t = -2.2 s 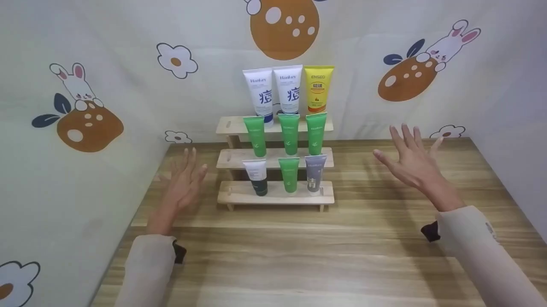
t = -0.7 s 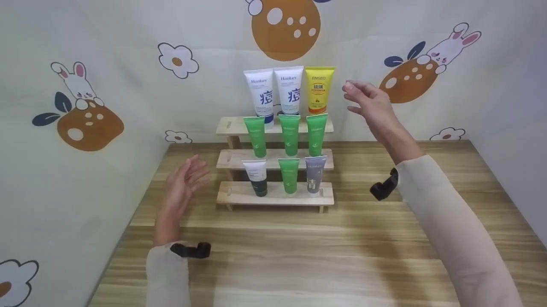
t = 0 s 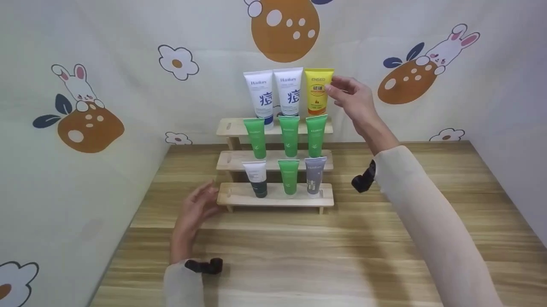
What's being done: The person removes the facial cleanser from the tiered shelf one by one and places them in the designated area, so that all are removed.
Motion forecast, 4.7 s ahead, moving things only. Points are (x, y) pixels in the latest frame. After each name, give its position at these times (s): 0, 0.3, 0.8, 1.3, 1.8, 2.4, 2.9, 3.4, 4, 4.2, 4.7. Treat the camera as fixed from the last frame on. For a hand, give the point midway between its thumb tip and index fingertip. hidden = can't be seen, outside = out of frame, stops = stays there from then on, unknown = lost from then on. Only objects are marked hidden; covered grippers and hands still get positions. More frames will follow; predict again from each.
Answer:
yellow cleanser tube: (318, 93) (318, 93) (317, 92) (319, 94) (340, 96) (364, 109) (363, 126) (359, 143) (354, 154) (354, 157) (351, 162)
left hand: (210, 189) (213, 196) stops
right hand: (325, 84) (324, 84) (319, 85) (321, 86) (342, 83) (366, 94) (366, 112) (362, 129) (356, 140) (356, 143) (352, 150)

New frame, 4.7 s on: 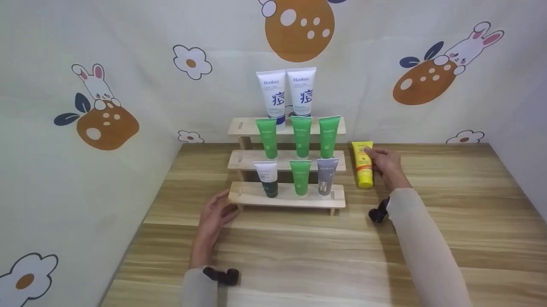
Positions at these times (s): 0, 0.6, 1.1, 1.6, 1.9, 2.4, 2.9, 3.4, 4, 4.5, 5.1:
white and blue cleanser tube: (302, 93) (302, 93) (302, 93) (302, 93) (302, 93) (302, 93) (302, 93) (302, 93) (301, 93) (309, 93) (337, 88)
right hand: (365, 151) (365, 155) (370, 139) (362, 116) (353, 104) (335, 84) (315, 76) (306, 79) (303, 83) (310, 80) (339, 74)

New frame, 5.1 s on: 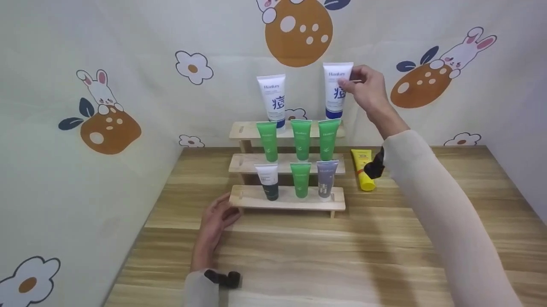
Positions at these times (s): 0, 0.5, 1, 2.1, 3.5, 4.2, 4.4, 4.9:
white and blue cleanser tube: (336, 92) (364, 96) (380, 110) (389, 151) (384, 167) stops
right hand: (337, 78) (364, 80) (381, 94) (392, 136) (389, 156) (377, 121) (363, 108) (343, 91)

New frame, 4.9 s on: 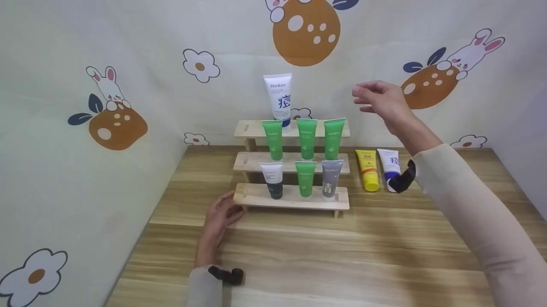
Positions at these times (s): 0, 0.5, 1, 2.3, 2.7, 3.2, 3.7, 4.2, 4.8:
white and blue cleanser tube: (279, 101) (279, 101) (279, 101) (286, 100) (306, 86) (346, 80) (381, 89) (409, 106) (423, 133)
right hand: (350, 91) (316, 84) (292, 84) (286, 88) (306, 73) (345, 64) (381, 73) (411, 91) (427, 117)

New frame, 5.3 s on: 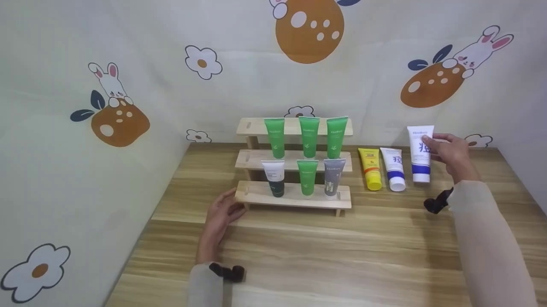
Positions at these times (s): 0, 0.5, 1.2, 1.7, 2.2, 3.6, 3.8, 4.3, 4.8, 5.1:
white and blue cleanser tube: (421, 153) (416, 166) (416, 168) stops
green cleanser tube: (336, 138) (336, 138) (336, 138) (336, 138) (336, 138) (336, 138) (337, 138) (353, 134) (386, 134) (407, 137)
right hand: (424, 138) (419, 152) (418, 158) (423, 139) (385, 128) (334, 140) (334, 140) (351, 136) (384, 136) (405, 138)

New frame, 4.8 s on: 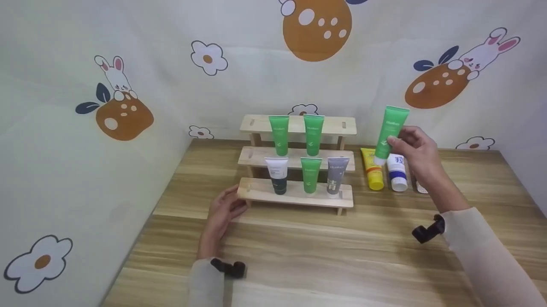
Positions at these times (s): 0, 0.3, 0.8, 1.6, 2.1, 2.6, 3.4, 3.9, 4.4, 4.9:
green cleanser tube: (390, 134) (410, 137) (434, 143) (445, 159) (441, 168) stops
right hand: (388, 136) (409, 138) (432, 143) (446, 156) (446, 166) unknown

